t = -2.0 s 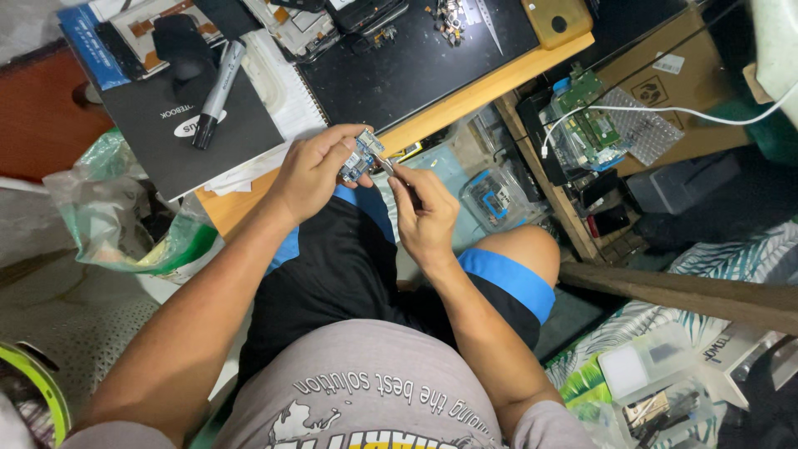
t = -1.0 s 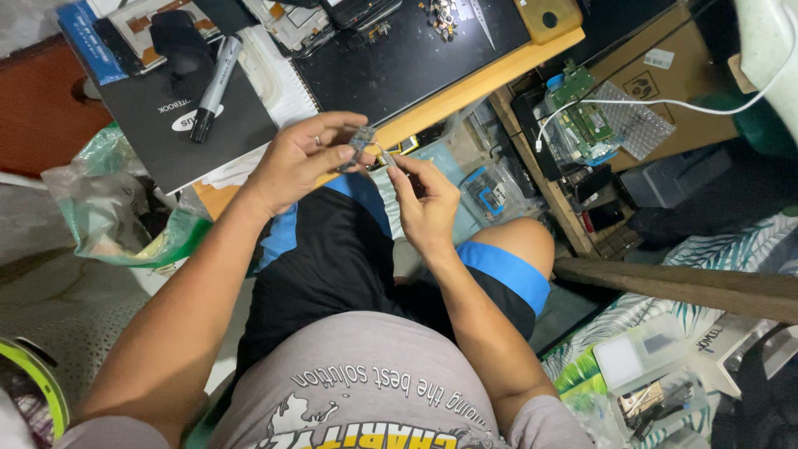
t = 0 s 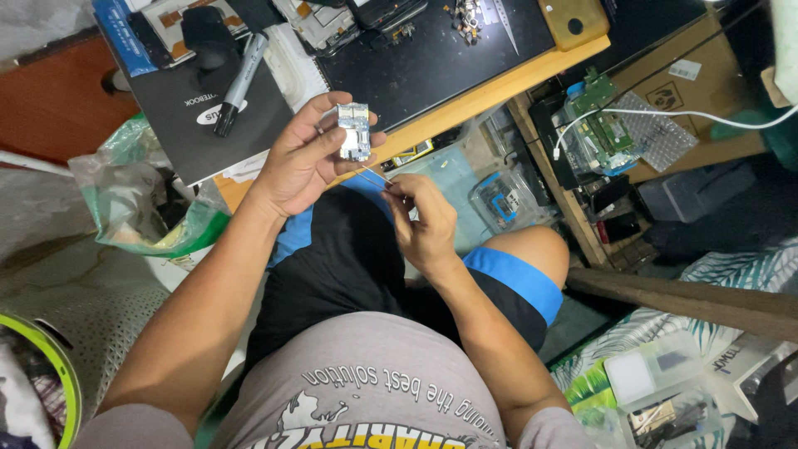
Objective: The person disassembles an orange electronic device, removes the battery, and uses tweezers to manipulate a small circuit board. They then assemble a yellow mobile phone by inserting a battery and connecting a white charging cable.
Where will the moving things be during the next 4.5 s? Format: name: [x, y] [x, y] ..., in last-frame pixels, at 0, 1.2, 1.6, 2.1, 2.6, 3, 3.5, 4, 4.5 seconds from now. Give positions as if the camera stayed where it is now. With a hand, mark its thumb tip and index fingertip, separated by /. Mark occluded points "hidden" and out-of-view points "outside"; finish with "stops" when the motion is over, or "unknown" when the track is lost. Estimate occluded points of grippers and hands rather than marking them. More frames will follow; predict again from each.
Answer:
small circuit board with white keypad side: [354, 132] [366, 144] [365, 143] [370, 147] [374, 152] [372, 153] [372, 148] [385, 159] [389, 160]
curved metal tweezers: [391, 186] [410, 171] [413, 170] [415, 167] [409, 169] [416, 168] [425, 167] stops
left hand: [339, 130]/[349, 100] [354, 138]/[353, 132] [355, 139]/[350, 136] [362, 148]/[351, 146] [369, 151]/[357, 153] [367, 151]/[355, 152] [368, 146]/[357, 144] [377, 155]/[385, 141] [369, 139]/[384, 135]
right hand: [387, 194]/[396, 190] [413, 181]/[412, 171] [416, 179]/[415, 169] [419, 176]/[416, 167] [413, 177]/[412, 168] [418, 178]/[422, 169] [433, 174]/[436, 164] [408, 164]/[408, 161] [412, 170]/[410, 173]

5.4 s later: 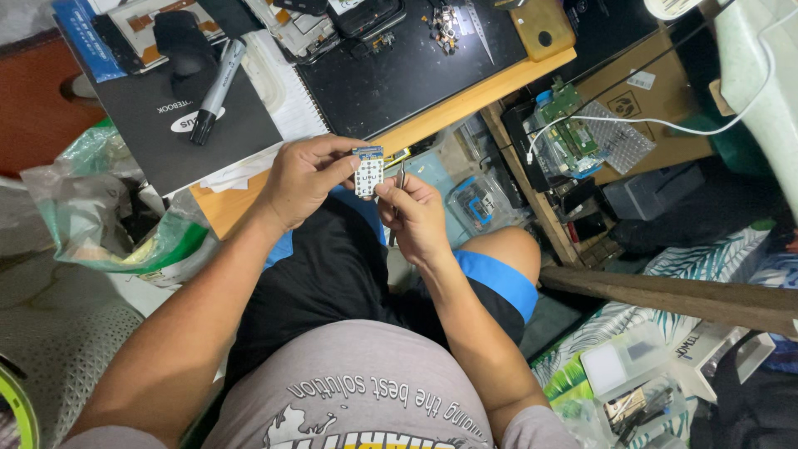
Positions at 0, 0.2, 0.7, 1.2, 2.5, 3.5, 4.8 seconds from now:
small circuit board with white keypad side: [368, 171] [369, 170] [369, 171] [370, 171] [428, 145] hidden hidden
curved metal tweezers: [399, 190] [400, 190] [406, 196] [410, 195] [449, 188] hidden hidden
clear plastic bag: [579, 422] [579, 422] [579, 422] [579, 422] [579, 422] hidden [582, 396]
left hand: [358, 160]/[370, 146] [357, 161]/[369, 138] [357, 162]/[370, 146] [358, 161]/[373, 147] [362, 158]/[370, 154] [366, 271]/[372, 253] [367, 250]/[372, 244]
right hand: [383, 185]/[383, 190] [382, 186]/[382, 190] [383, 186]/[381, 189] [384, 186]/[383, 187] [437, 163]/[433, 167] [588, 169]/[587, 168] [546, 409]/[547, 410]

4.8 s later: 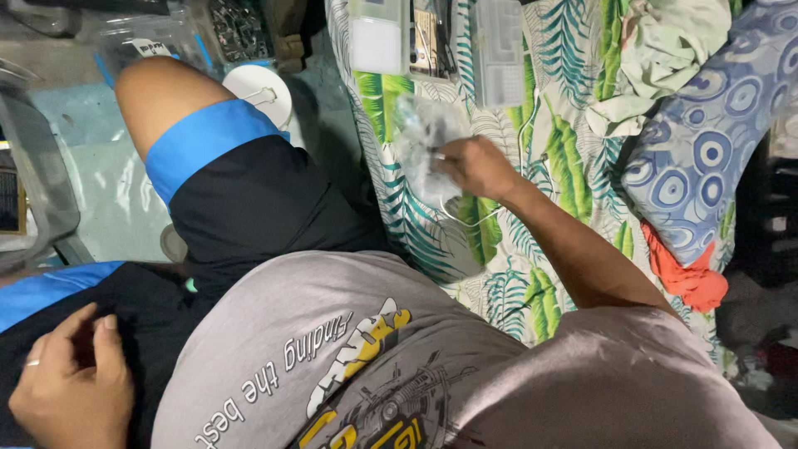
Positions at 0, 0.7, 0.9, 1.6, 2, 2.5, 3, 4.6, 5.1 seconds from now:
curved metal tweezers: hidden [451, 126] [446, 124] [487, 68] [176, 145] [151, 185] hidden outside hidden
clear plastic bag: [426, 147] [437, 141] [436, 139] [415, 100] outside [46, 422] [80, 421] [63, 101] [63, 101]
yellow and black mobile phone: hidden [448, 138] [445, 136] [451, 93] [143, 214] [96, 261] [88, 319] [92, 371] [28, 430]
left hand: [101, 335]/[93, 327] [101, 327]/[91, 323] [99, 326]/[89, 322] [139, 288]/[118, 274] [130, 299]/[122, 272] [39, 382]/[20, 351] [100, 342]/[103, 317] [92, 363]/[66, 331] outside
right hand: [438, 170]/[442, 166] [451, 158]/[451, 110] [447, 157]/[449, 119] [457, 98]/[466, 80] [154, 203]/[141, 173] [106, 217]/[99, 200] [145, 337]/[84, 269] [151, 3]/outside outside

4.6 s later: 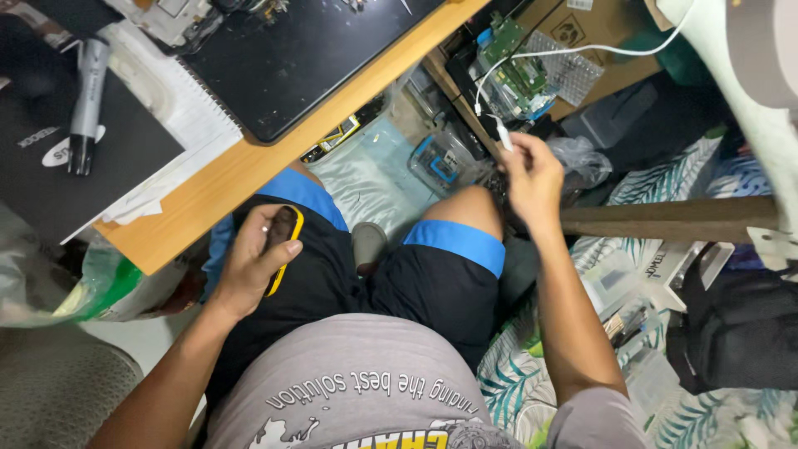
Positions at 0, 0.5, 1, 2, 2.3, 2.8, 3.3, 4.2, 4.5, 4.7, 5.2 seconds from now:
curved metal tweezers: [505, 140] hidden hidden hidden hidden hidden hidden hidden hidden [232, 39] [232, 39]
yellow and black mobile phone: [281, 247] [252, 243] [248, 233] [287, 235] [288, 236] [288, 236] [285, 234] [283, 237] [288, 252] [304, 202] [282, 232]
yellow phone back cover: hidden [284, 231] [290, 216] [319, 212] [321, 212] [321, 213] [318, 211] [367, 178] [337, 206] [269, 255] [11, 287]
left hand: [296, 244]/[294, 215] [224, 222]/[264, 203] [221, 217]/[241, 181] [276, 226]/[286, 196] [278, 228]/[287, 194] [278, 227]/[287, 193] [273, 227]/[285, 191] [269, 230]/[290, 192] [279, 222]/[296, 205] [267, 217]/[293, 204] [287, 226]/[300, 206]
right hand: [510, 152]/[509, 141] outside/[325, 4] unknown

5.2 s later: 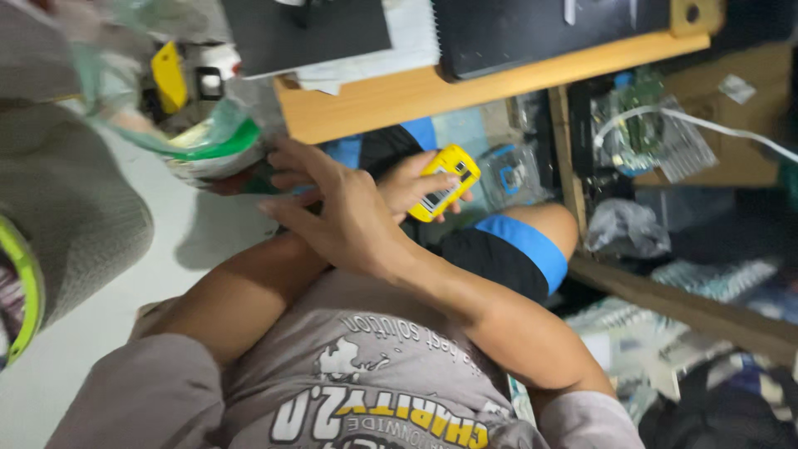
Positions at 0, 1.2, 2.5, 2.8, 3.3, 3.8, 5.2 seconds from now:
yellow and black mobile phone: [443, 183] [443, 179] [456, 188] [457, 189] [457, 188] [426, 177] [431, 175]
phone battery: [436, 192] [453, 189] [483, 191] [484, 191] [482, 190] [477, 190] [439, 183]
left hand: [457, 181]/[467, 170] [439, 148]/[474, 151] [445, 193]/[466, 145] [442, 196]/[467, 145] [442, 195]/[465, 144] [435, 142]/[462, 156] [428, 134]/[466, 151]
right hand: [273, 208]/[284, 141] [464, 196]/[481, 183] [495, 184]/[487, 180] [495, 183]/[487, 180] [492, 183]/[485, 180] [493, 186]/[481, 183] [439, 188]/[458, 169]

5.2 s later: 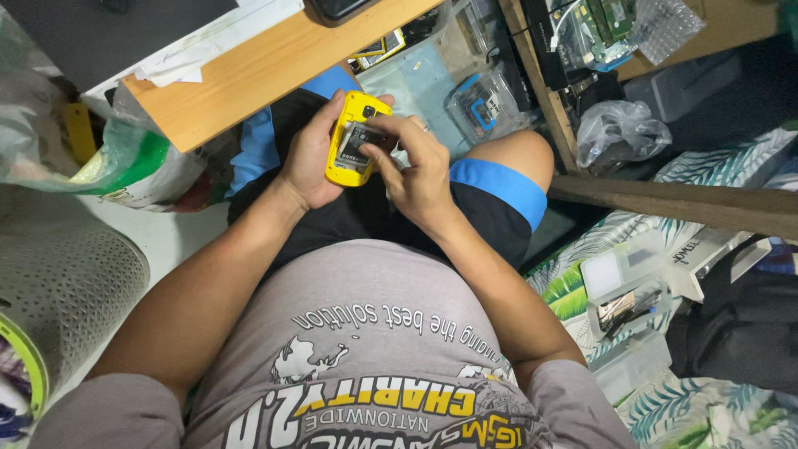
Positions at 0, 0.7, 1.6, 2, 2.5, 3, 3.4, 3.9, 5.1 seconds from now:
yellow and black mobile phone: [357, 138] [356, 136] [381, 120] [381, 120] [383, 125] [384, 127] [386, 126] [389, 126] [393, 110]
left hand: [337, 94]/[388, 101] [343, 96]/[372, 76] [374, 138]/[356, 73] [374, 136]/[358, 76] [375, 140]/[360, 81] [381, 145]/[368, 82] [386, 148]/[370, 83] [399, 154]/[379, 84] [398, 128]/[380, 60]
right hand: [363, 151]/[373, 124] [345, 192]/[377, 130] [410, 149]/[391, 128] [408, 149]/[391, 133] [408, 152]/[391, 135] [408, 155]/[392, 138] [410, 154]/[394, 137] [411, 154]/[395, 137] [413, 142]/[397, 127]

